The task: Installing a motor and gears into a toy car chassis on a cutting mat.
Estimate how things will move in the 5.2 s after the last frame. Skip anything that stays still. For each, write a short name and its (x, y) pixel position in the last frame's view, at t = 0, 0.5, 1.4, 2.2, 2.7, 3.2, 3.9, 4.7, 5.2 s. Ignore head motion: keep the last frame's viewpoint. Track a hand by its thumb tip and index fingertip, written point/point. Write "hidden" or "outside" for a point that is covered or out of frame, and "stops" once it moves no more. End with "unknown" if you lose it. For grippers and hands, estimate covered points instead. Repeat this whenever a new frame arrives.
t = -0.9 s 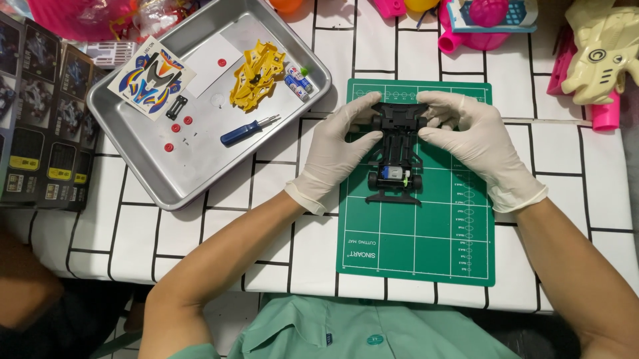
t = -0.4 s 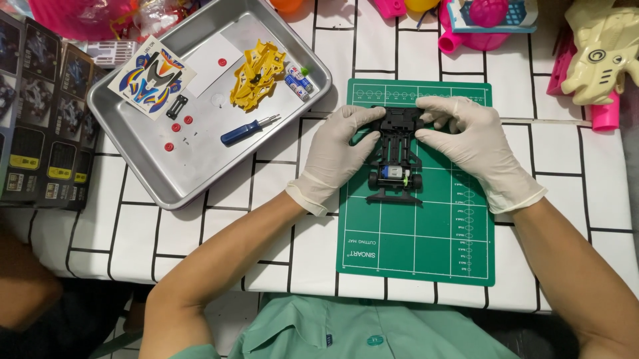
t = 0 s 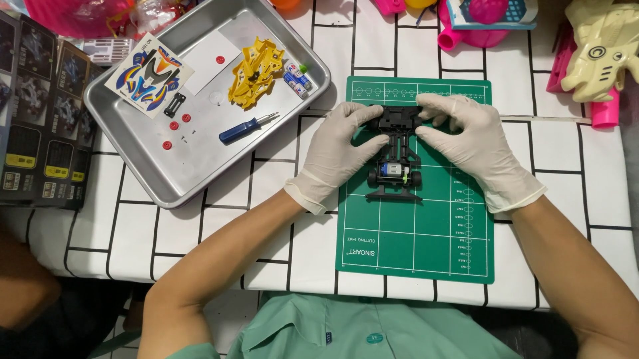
blue and white AA battery: (295, 85) (295, 85) hidden hidden (305, 84) (338, 99) (400, 127) (406, 134) (400, 142)
yellow toy car body shell: (256, 73) (256, 73) (256, 73) (251, 60) (253, 54) (255, 62) (258, 74) stops
left hand: (384, 138)/(383, 108) (385, 139)/(380, 109) (326, 73)/(316, 50) (303, 90)/(288, 76) (306, 78)/(297, 66) (305, 64)/(304, 55) (404, 109)/(397, 97) (395, 138)/(394, 120) (393, 186)/(396, 151)
right hand: (418, 132)/(418, 100) (423, 132)/(390, 115) (448, 108)/(427, 98) (449, 107)/(428, 97) (449, 108)/(427, 99) (446, 105)/(430, 96) (411, 132)/(411, 125) (413, 141)/(409, 134) (410, 150)/(404, 148)

